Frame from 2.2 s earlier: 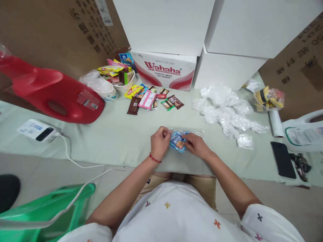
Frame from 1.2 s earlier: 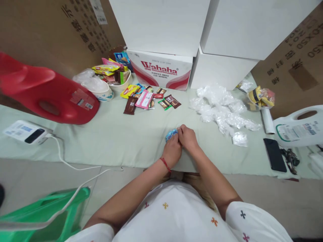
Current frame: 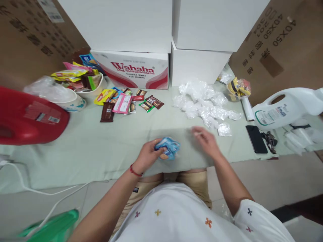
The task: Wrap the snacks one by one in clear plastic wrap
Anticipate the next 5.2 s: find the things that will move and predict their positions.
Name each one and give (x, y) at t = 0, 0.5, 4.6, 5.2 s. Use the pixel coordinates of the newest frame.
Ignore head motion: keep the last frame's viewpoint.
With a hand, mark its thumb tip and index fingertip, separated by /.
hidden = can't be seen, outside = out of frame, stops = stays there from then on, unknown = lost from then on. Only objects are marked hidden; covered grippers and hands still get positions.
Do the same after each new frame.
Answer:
blue snack packets in clear wrap: (168, 148) (157, 149) (150, 150) (153, 148)
roll of plastic wrap: (247, 108) (246, 107) (241, 104) (242, 113)
left hand: (166, 149)/(166, 144) (156, 147)/(155, 146) (149, 150)/(146, 146) (152, 148)/(148, 144)
right hand: (200, 132)/(196, 128) (241, 113)/(249, 114) (237, 116)/(240, 116) (238, 123)/(242, 119)

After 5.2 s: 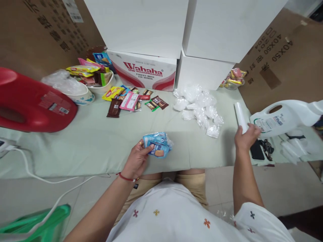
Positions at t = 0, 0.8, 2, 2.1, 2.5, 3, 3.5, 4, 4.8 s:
blue snack packets in clear wrap: (157, 145) (196, 134) (196, 133) (197, 132) (206, 140) (187, 172) (176, 136) (174, 138) (176, 141)
roll of plastic wrap: (241, 118) (228, 119) stops
white square bowl: (102, 85) (94, 76) (144, 75) (143, 73) (184, 119) (179, 138) stops
bunch of yellow, pink and brown snack packets: (89, 72) (82, 69) (144, 103) stops
left hand: (156, 144)/(152, 140) (107, 89)/(104, 90) (131, 92)/(127, 91) (129, 90)/(126, 89) (162, 116)/(161, 117) (167, 132)/(162, 126) unknown
right hand: (237, 128)/(241, 124) (193, 135)/(197, 134) (193, 133)/(196, 132) (195, 133)/(198, 131) (207, 139)/(203, 133) (194, 170)/(185, 168) (183, 139)/(178, 135) (177, 134)/(180, 131) (196, 142)/(195, 140)

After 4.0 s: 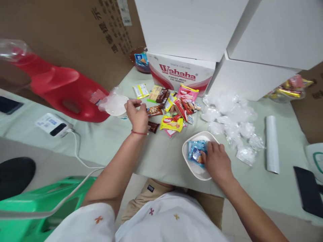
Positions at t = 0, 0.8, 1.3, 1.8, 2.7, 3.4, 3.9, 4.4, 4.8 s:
blue snack packets in clear wrap: (197, 152) (199, 155) (199, 155) (199, 155) (199, 155) (199, 155) (199, 155) (287, 140) (294, 125)
white square bowl: (201, 155) (201, 155) (201, 155) (201, 155) (201, 155) (201, 155) (205, 157) (300, 143) (300, 127)
pink translucent ribbed bowl: (140, 61) (140, 61) hidden hidden (177, 85) (266, 146) (198, 103) (191, 134) (185, 156)
bunch of blue and green snack packets: (142, 60) (142, 60) hidden hidden hidden (171, 108) stops
left hand: (141, 102)/(138, 100) (153, 80)/(147, 73) unknown
right hand: (203, 150)/(206, 146) (224, 167)/(223, 162) (219, 167)/(218, 163) (218, 168)/(216, 164) (219, 169)/(215, 166) (276, 193)/(267, 164) (219, 180)/(211, 172) (298, 167)/(291, 162) (293, 134)/(291, 133)

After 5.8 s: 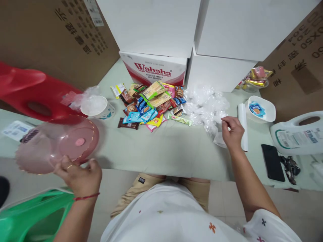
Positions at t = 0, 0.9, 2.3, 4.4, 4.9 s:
pink translucent ribbed bowl: (83, 151) (59, 148) stops
white and blue paper cup: (98, 108) (111, 109) (172, 129) (263, 66) (263, 66)
crumpled clear plastic cover: (87, 101) (100, 99) (190, 141) hidden hidden
right hand: (224, 122)/(221, 120) (210, 142)/(206, 141) (187, 139)/(190, 132) unknown

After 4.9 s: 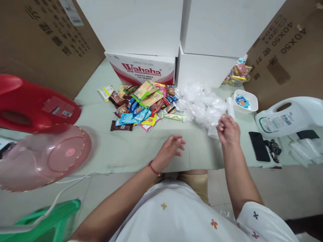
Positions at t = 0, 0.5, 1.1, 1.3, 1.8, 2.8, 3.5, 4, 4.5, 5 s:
sheet of clear plastic wrap: (216, 125) (190, 144) (182, 145) (184, 146) (187, 143) (185, 142) (180, 154) (190, 160) (193, 157) (186, 153)
left hand: (183, 140)/(183, 140) (185, 141)/(180, 140) (179, 141)/(174, 139) (179, 139)/(172, 140) (173, 143)/(167, 140) (167, 150)/(164, 148) (154, 147)/(149, 150) (161, 151)/(156, 154) (173, 156)/(167, 160) (161, 156)/(157, 162)
right hand: (223, 116)/(224, 117) (203, 129)/(202, 128) (186, 143)/(184, 135) (183, 147)/(183, 142) (196, 140)/(196, 144) (196, 150)/(197, 152) (202, 157)/(203, 161) (216, 146)/(213, 150) (205, 138)/(204, 135) (204, 155)/(203, 157)

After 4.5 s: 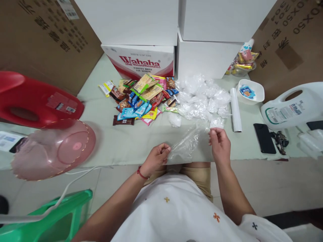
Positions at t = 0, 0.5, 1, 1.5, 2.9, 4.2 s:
sheet of clear plastic wrap: (188, 143) (183, 142) (195, 148) (193, 150) (155, 137) (155, 137)
small brown and white snack packet: (172, 101) (172, 101) (172, 101) (172, 101) (177, 104) (189, 125)
left hand: (173, 148)/(168, 152) (162, 148)/(158, 154) (185, 145)/(188, 140) (176, 158)/(180, 147) (162, 141)/(163, 129) (165, 144)/(169, 133)
right hand: (206, 130)/(205, 127) (206, 147)/(205, 149) (216, 162)/(216, 163) (188, 131)/(187, 124) (184, 98)/(183, 97) (186, 130)/(188, 121)

